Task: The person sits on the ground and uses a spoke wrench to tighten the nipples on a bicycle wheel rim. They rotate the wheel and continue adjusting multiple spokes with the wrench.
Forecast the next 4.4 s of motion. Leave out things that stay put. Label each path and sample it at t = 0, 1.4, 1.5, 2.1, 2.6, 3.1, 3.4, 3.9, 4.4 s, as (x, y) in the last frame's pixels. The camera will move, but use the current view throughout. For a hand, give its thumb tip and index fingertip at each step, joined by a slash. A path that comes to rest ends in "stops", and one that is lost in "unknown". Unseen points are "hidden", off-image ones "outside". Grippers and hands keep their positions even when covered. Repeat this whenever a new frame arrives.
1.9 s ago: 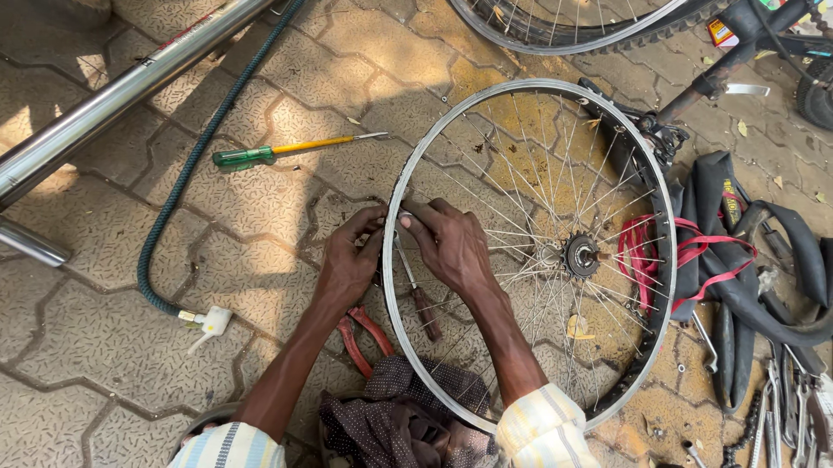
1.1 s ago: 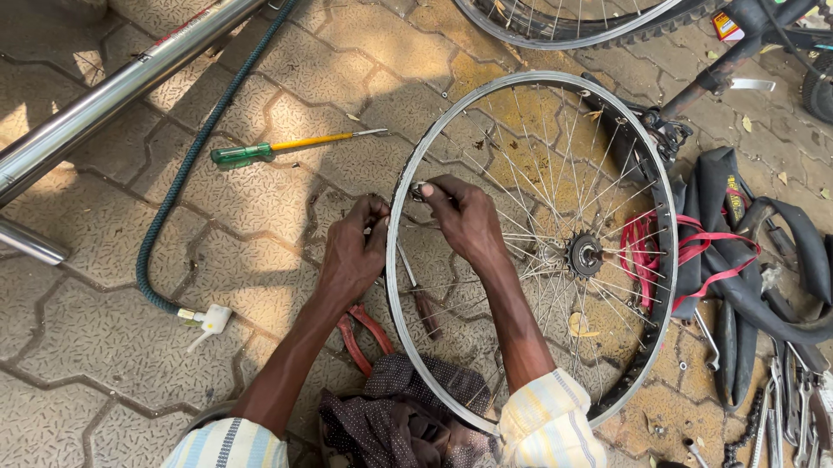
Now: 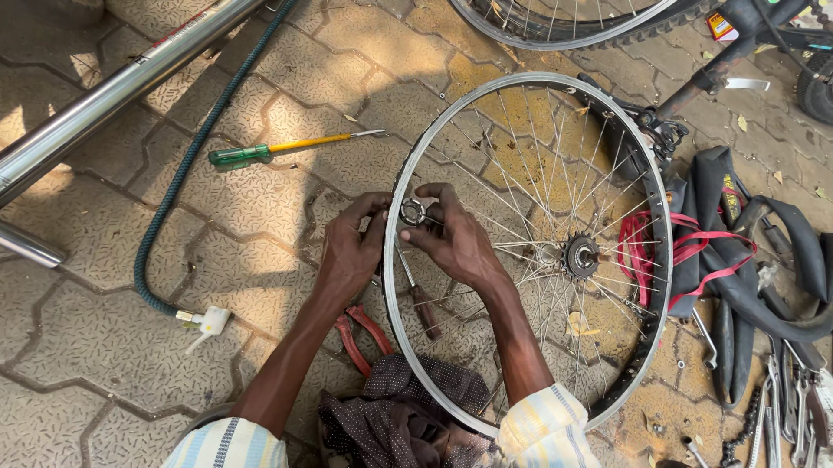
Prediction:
small round metal spoke wrench: (413, 211) (439, 209) (433, 208) (415, 196) (411, 205) (410, 210) stops
left hand: (381, 216)/(394, 201) (378, 235)/(386, 219) (380, 230)/(385, 225) (380, 233)/(382, 222) (373, 231)/(370, 211) (378, 221)/(390, 207) (380, 216)/(389, 203) (380, 217)/(388, 208) (380, 217)/(385, 214)
right hand: (406, 231)/(421, 197) (429, 218)/(443, 199) (426, 212)/(432, 194) (429, 187)/(428, 188) (424, 200)/(427, 193) (420, 203)/(428, 199) (404, 216)/(417, 192) (409, 215)/(423, 192) (420, 208)/(424, 200)

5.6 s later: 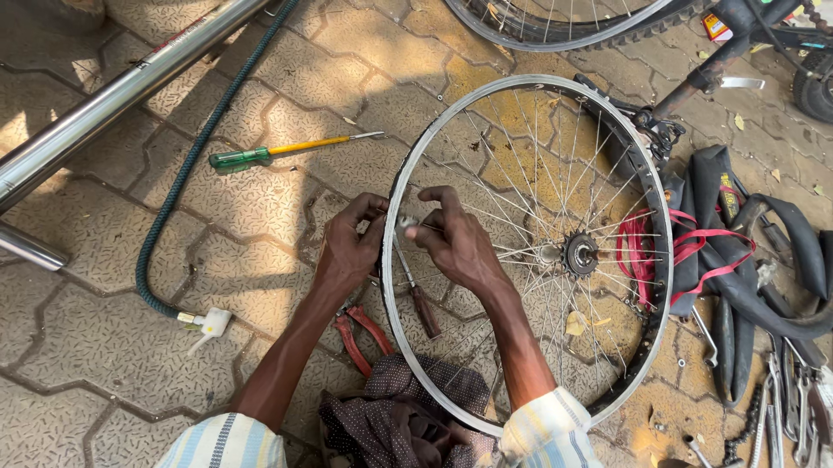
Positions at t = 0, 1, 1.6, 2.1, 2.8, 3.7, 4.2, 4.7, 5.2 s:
small round metal spoke wrench: (407, 222) (422, 194) (414, 201) (412, 218) (408, 225) (405, 220) (384, 213) (347, 181) (335, 199)
silver spoked bicycle wheel without tire: (552, 255) (553, 262) (552, 262) (554, 270) (560, 272) (563, 270) (560, 268) (548, 247) (589, 272)
left hand: (385, 218)/(390, 214) (378, 228)/(373, 191) (382, 227)/(395, 193) (378, 234)/(389, 210) (377, 228)/(387, 216) (376, 221)/(383, 214) (352, 217)/(358, 208) (308, 181)/(315, 170) (302, 167)/(303, 148)
right hand: (411, 224)/(424, 199) (423, 194)/(421, 179) (418, 193)/(419, 192) (419, 211)/(425, 209) (407, 239)/(415, 209) (401, 236)/(404, 210) (389, 215)/(395, 197) (358, 197)/(371, 160) (312, 266)/(351, 176)

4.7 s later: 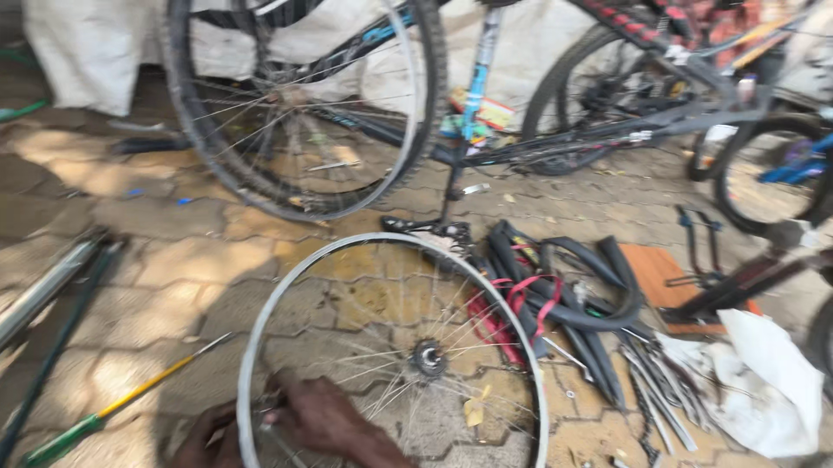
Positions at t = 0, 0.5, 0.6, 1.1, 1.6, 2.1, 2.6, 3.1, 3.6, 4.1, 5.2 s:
small round metal spoke wrench: (269, 406) (270, 424) (277, 436) (345, 458) (346, 458) (336, 443) (351, 389) (335, 402) (341, 403) (341, 405) (327, 447)
silver spoked bicycle wheel without tire: (410, 371) (428, 378) (440, 384) (521, 409) (520, 413) (510, 386) (508, 389) (514, 386) (525, 393) stops
left hand: (239, 415)/(241, 404) (237, 412)/(233, 400) (247, 432)/(240, 418) outside/(320, 458) outside/(322, 456) (313, 447)/(311, 440) (295, 458)/(294, 439) (305, 458)/(305, 445) outside/(308, 456) outside/(308, 465) (297, 455)/(304, 440)
right hand: (279, 412)/(278, 386) (270, 463)/(273, 408) (279, 462)/(290, 410) outside/(346, 442) outside/(342, 435) (334, 452)/(327, 428) (352, 403)/(351, 368) (338, 396)/(335, 385) (348, 388)/(351, 379) (352, 394)/(353, 379) (333, 437)/(340, 420)

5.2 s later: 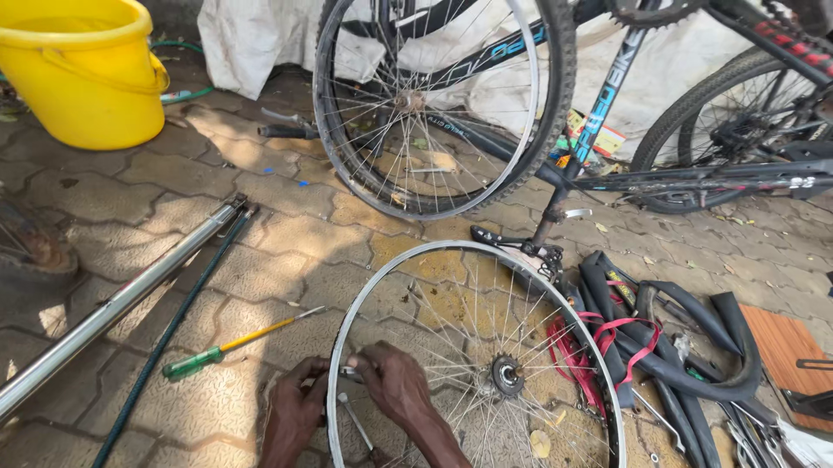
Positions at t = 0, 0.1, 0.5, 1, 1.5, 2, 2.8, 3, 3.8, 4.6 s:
small round metal spoke wrench: (348, 371) (350, 369) (350, 370) (361, 363) (356, 358) (357, 364) (371, 339) (359, 344) (357, 357) (370, 339)
silver spoked bicycle wheel without tire: (489, 383) (493, 379) (497, 379) (505, 375) (494, 364) stops
left hand: (328, 375)/(334, 369) (330, 374)/(333, 368) (324, 376)/(328, 371) (335, 377)/(339, 367) (333, 366)/(338, 359) (334, 365)/(339, 362) (331, 372)/(326, 357) (333, 382)/(334, 351) (338, 363)/(343, 357) (339, 377)/(343, 368)
right hand: (352, 364)/(359, 358) (351, 383)/(357, 359) (344, 378)/(354, 366) (357, 382)/(362, 350) (357, 365)/(362, 339) (353, 384)/(361, 352) (369, 344)/(372, 329) (364, 345)/(362, 336) (356, 358)/(357, 354) (354, 348)/(372, 319)

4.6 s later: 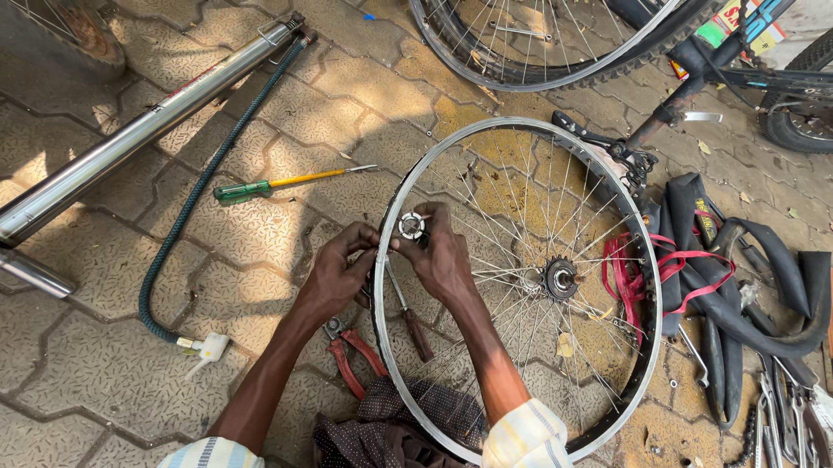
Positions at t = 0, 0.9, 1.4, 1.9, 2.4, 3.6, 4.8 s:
left hand: (374, 256)/(379, 249) (370, 260)/(376, 247) (368, 256)/(371, 242) (372, 258)/(377, 240) (372, 253)/(371, 245) (370, 250)/(372, 248) (360, 243)/(354, 240)
right hand: (394, 232)/(417, 205) (400, 232)/(408, 219) (404, 235)/(404, 223) (406, 235)/(405, 226) (402, 235)/(405, 228) (407, 222)/(412, 221) (406, 224)/(412, 224)

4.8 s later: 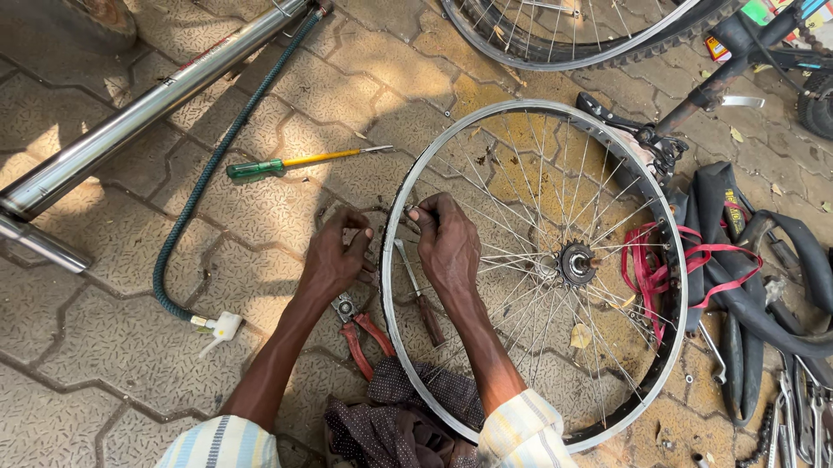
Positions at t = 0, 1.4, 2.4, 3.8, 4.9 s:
silver spoked bicycle wheel without tire: (554, 269) (541, 260) (533, 248) (531, 250) (537, 243)
left hand: (370, 229)/(365, 225) (387, 206)/(397, 201) (383, 194)/(388, 194) (382, 201)/(393, 194) (395, 177)/(406, 191)
right hand: (418, 211)/(425, 211) (418, 226)/(419, 191) (412, 203)/(412, 203) (411, 204)/(406, 200) (430, 220)/(418, 187)

